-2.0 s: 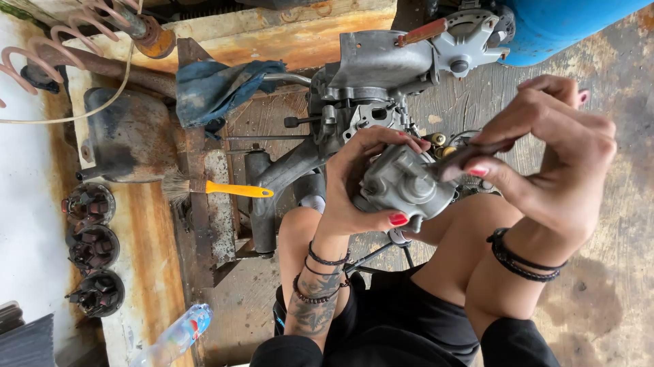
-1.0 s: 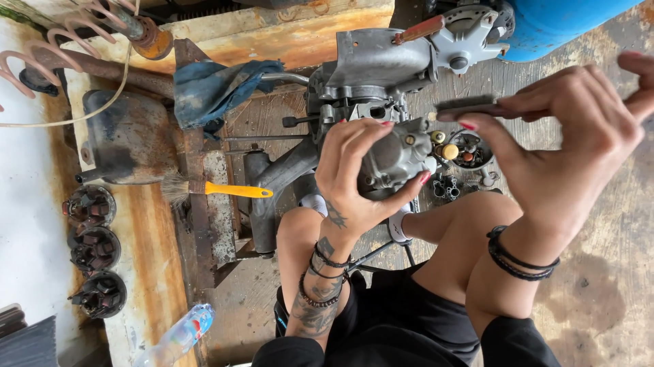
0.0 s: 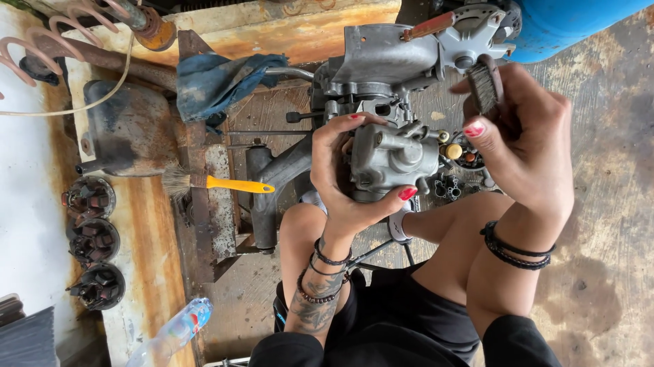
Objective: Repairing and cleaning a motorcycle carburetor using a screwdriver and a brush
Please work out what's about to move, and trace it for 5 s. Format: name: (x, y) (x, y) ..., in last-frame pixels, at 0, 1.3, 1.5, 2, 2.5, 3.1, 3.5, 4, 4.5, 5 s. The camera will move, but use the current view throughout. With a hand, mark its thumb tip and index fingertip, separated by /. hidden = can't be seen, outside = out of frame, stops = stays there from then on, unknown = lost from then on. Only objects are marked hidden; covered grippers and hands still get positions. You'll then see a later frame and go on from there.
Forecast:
grey metal carburetor: (393, 161) (366, 215) (378, 185) (380, 184) (396, 187) (391, 184) (398, 188) (390, 169) (391, 163) (388, 169)
small wire brush with pink-red handle: (493, 97) (427, 224) (453, 190) (486, 155) (485, 158) (484, 165) (507, 144) (467, 179) (466, 156) (465, 156)
left hand: (409, 185)/(360, 122) (303, 170)/(349, 138) (285, 157)/(349, 145) (336, 211)/(386, 134) (361, 203)/(398, 137) (363, 200)/(386, 132) (360, 193)/(401, 142) (362, 166)/(386, 127) (364, 163)/(385, 122) (366, 168)/(387, 129)
right hand: (471, 128)/(459, 95) (370, 263)/(379, 176) (386, 219)/(403, 145) (499, 160)/(502, 136) (449, 173)/(472, 160) (440, 165)/(462, 153) (470, 131)/(490, 124) (441, 178)/(451, 176) (441, 153)/(466, 159) (442, 166)/(455, 157)

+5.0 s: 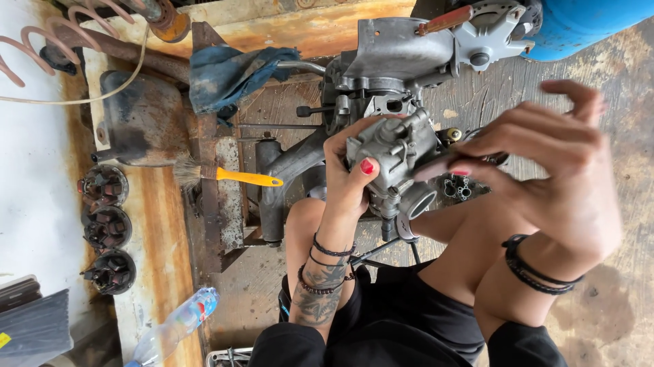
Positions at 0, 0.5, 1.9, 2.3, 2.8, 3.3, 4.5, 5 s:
grey metal carburetor: (396, 165) (398, 165) (401, 100) (517, 94) (593, 108) (578, 84) (435, 115) (479, 109)
small wire brush with pink-red handle: (475, 155) (452, 171) (454, 73) (476, 122) (490, 154) (479, 156) (493, 72) (502, 68)
left hand: (373, 164)/(396, 125) (368, 163)/(391, 124) (277, 128)/(356, 73) (272, 135)/(364, 67) (366, 142)/(349, 118) (402, 143)/(398, 128) (443, 197)/(422, 195) (421, 172)/(450, 168)
right hand: (451, 164)/(465, 155) (431, 183)/(445, 172) (404, 123)/(414, 70) (548, 110)/(537, 62) (583, 148)/(577, 106) (540, 179)/(534, 139) (456, 129)/(453, 103) (525, 114)/(500, 70)

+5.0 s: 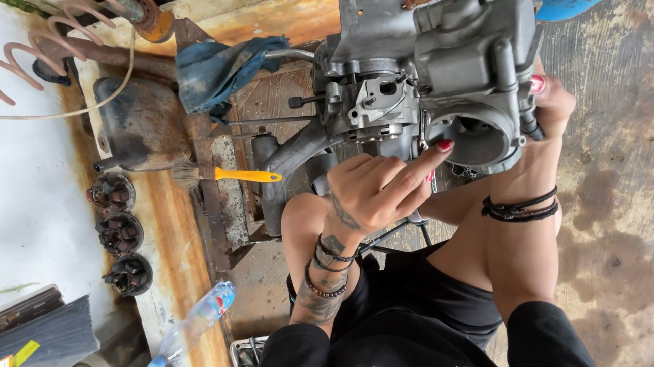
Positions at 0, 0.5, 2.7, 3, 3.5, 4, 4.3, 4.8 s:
grey metal carburetor: (475, 82) (449, 78) (515, 89) (501, 94) (500, 91) (469, 76) (411, 94) (428, 130)
small wire brush with pink-red handle: (497, 33) (507, 27) hidden hidden (565, 8) (548, 10) (476, 47) (487, 120)
left hand: (413, 158)/(443, 151) (405, 137)/(432, 119) outside (484, 212)/(514, 184) (539, 263)/(532, 174) (494, 180)/(414, 86) (446, 156)/(373, 66) (438, 158)/(406, 91)
right hand: (527, 83)/(496, 36) (490, 78)/(490, 60) (525, 93)/(485, 68) (542, 94)/(497, 53) (555, 88)/(520, 57) (516, 89)/(489, 57) (430, 138)/(429, 93) (445, 137)/(476, 122)

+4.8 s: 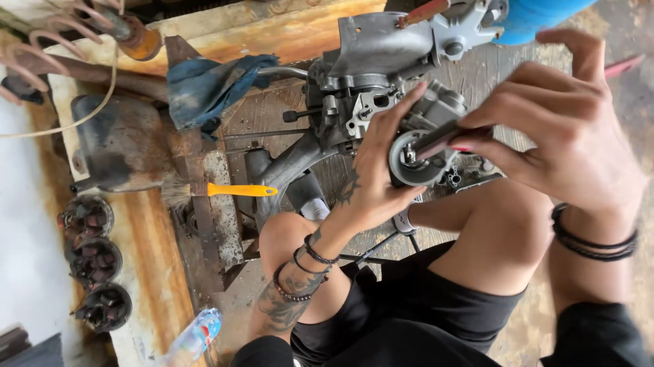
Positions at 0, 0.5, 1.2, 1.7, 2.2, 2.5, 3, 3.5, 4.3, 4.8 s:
grey metal carburetor: (429, 135) (433, 160) (442, 151) (440, 144) (453, 160) (445, 148) (428, 133) (429, 132) (432, 130) (430, 121)
small wire brush with pink-red handle: (485, 122) (476, 117) (479, 134) (480, 131) (491, 151) (462, 164) (457, 165) (462, 176) (504, 205) (486, 199)
left hand: (437, 161)/(411, 98) (438, 195)/(436, 112) (446, 193)/(418, 108) (443, 201)/(432, 116) (449, 210)/(447, 119) (451, 189)/(424, 107) (408, 171)/(406, 90) (395, 162)/(407, 90) (382, 133)/(417, 92) (409, 123)/(411, 89)
right hand: (449, 138)/(475, 125) (457, 116)/(473, 145) (454, 138)/(476, 141) (436, 138)/(454, 164) (452, 135)/(478, 159) (472, 162)/(497, 159) (480, 161)/(488, 171) (486, 166)/(499, 184) (469, 185)/(483, 183) (449, 186)/(460, 190)

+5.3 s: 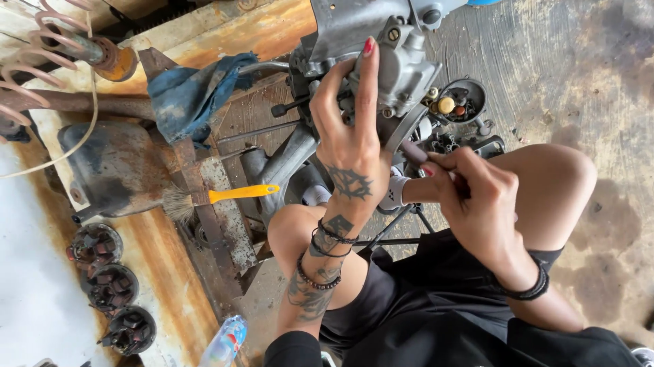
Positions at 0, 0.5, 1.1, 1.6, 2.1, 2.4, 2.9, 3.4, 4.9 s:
grey metal carburetor: (403, 82) (276, 76) (252, 73) (266, 63) (336, 85) (351, 91) (373, 112) (363, 120) (347, 123)
small wire brush with pink-red handle: (434, 168) (453, 116) (344, 87) (359, 80) (381, 70) stops
screwdriver with red-amber handle: hidden hidden hidden hidden hidden outside (509, 208) (488, 221) (508, 165)
left hand: (404, 77)/(373, 52) (332, 99)/(269, 72) (201, 109)/(237, 52) (218, 91)/(260, 53) (305, 117)/(312, 76) (314, 102)/(329, 82) (347, 138)/(338, 102) (340, 153)/(329, 107) (339, 149)/(310, 119)
right hand: (434, 160)/(441, 168) (460, 134)/(460, 108) (336, 92)/(329, 88) (370, 76)/(357, 68) outside outside (476, 209)/(477, 193) (444, 216)/(461, 196) (462, 138)/(488, 143)

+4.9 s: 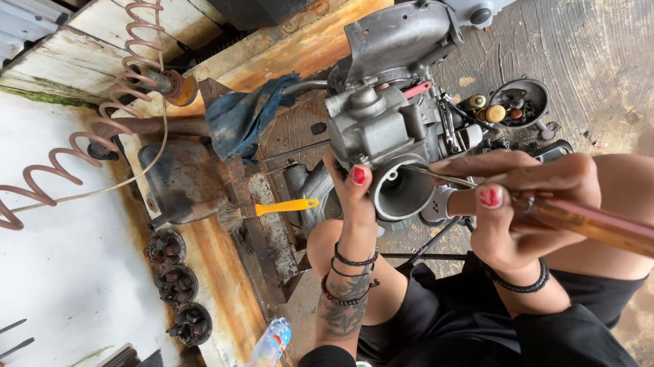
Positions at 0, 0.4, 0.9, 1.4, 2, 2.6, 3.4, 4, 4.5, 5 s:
grey metal carburetor: (381, 145) (380, 147) (387, 152) (394, 155) (392, 154) (391, 154) (379, 147) (444, 170) (463, 174) (454, 172)
screwdriver with red-amber handle: (542, 207) (520, 251) (540, 244) (551, 241) (544, 246) (539, 268) (509, 255) (651, 189) (622, 172) (590, 162)
left hand: (373, 171)/(345, 141) (361, 174)/(347, 140) (366, 177)/(351, 141) (376, 183)/(357, 141) (374, 181)/(355, 137) (383, 183)/(348, 138) (378, 179)/(347, 142) (469, 203)/(444, 131) (471, 210)/(457, 134) (466, 204)/(451, 131)
right hand: (490, 177)/(521, 181) (471, 231)/(480, 221) (498, 249)/(510, 219) (525, 261)/(505, 218) (509, 247)/(500, 227) (488, 240)/(498, 233) (480, 231)/(483, 232) (637, 201)/(632, 193) (610, 164)/(643, 145) (563, 145)/(570, 148)

